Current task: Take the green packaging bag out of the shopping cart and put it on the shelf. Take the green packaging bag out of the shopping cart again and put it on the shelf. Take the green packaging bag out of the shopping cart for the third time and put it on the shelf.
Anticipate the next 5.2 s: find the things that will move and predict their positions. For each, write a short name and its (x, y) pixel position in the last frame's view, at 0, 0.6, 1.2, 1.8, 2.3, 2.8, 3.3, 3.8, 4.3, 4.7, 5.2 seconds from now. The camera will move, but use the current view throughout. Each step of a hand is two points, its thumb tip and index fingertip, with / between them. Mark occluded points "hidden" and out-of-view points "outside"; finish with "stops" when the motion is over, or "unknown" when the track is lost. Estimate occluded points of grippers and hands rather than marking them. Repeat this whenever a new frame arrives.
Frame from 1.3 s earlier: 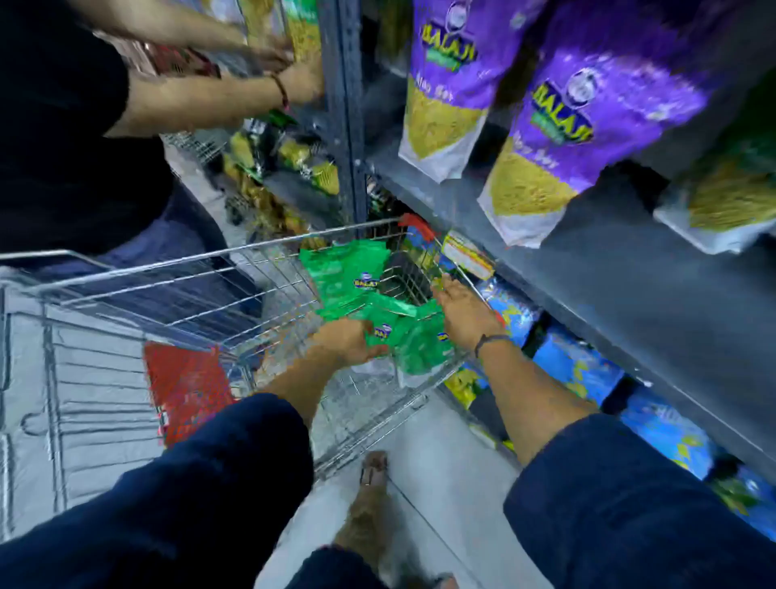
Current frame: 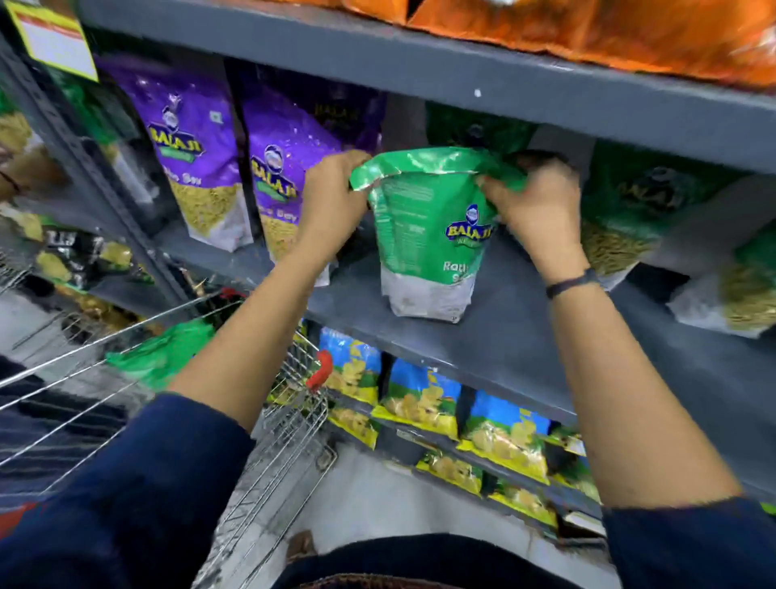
green Balaji Ratlami Sev bag: (432, 233) (455, 234) (441, 217) (430, 221) stops
green Balaji Ratlami Sev bag: (192, 402) (192, 402) (192, 402) (192, 402) (198, 407) (242, 327) (677, 300) (654, 287) (639, 272) (633, 270) (633, 270)
left hand: (378, 189)/(374, 193) (372, 215)/(414, 233) (420, 262)/(403, 266) (174, 375)/(165, 378) (166, 417)/(161, 415) (202, 318)/(205, 291) (611, 237)/(611, 221) (563, 267)/(590, 286) (599, 292)/(574, 287) (459, 303)/(459, 300) (142, 402)/(143, 407)
right hand: (477, 179)/(499, 179) (463, 277)/(479, 271) (476, 260)/(460, 265) (251, 341)/(256, 338) (235, 376)/(236, 368) (342, 310)/(357, 318) outside (659, 331)/(649, 327) (677, 317)/(658, 309) (554, 335)/(559, 335) (226, 363)/(239, 355)

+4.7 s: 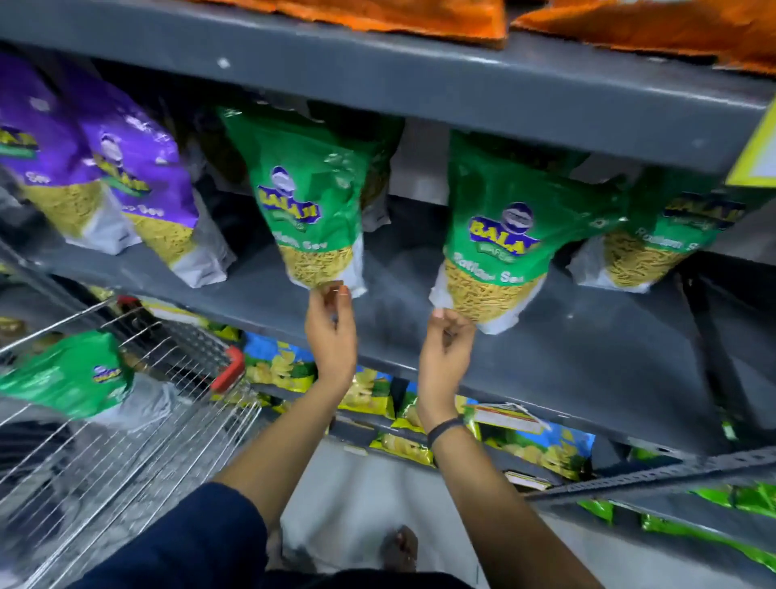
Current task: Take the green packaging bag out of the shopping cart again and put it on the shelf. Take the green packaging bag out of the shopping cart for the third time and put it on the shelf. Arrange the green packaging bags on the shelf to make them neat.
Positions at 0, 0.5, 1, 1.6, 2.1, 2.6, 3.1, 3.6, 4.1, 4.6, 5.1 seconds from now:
green Balaji Ratlami Sev bag: (87, 380) (87, 380) (112, 397) (135, 347) (691, 301) (688, 295) (678, 293) (677, 306) stops
left hand: (342, 289)/(342, 286) (26, 426)/(31, 430) (54, 400)/(39, 405) outside (669, 273)/(643, 290) (643, 266)/(652, 278) (658, 309)/(638, 295) (592, 314)/(597, 308) (456, 257)/(442, 257) (320, 300)/(316, 301) (294, 253)/(296, 242)
right hand: (439, 312)/(441, 312) (119, 373)/(139, 362) (117, 368)/(134, 355) (163, 320)/(192, 299) outside (724, 356)/(718, 347) (733, 351)/(712, 334) (667, 372)/(660, 365) (494, 313)/(518, 284) (436, 331)/(455, 335) (334, 286)/(367, 270)

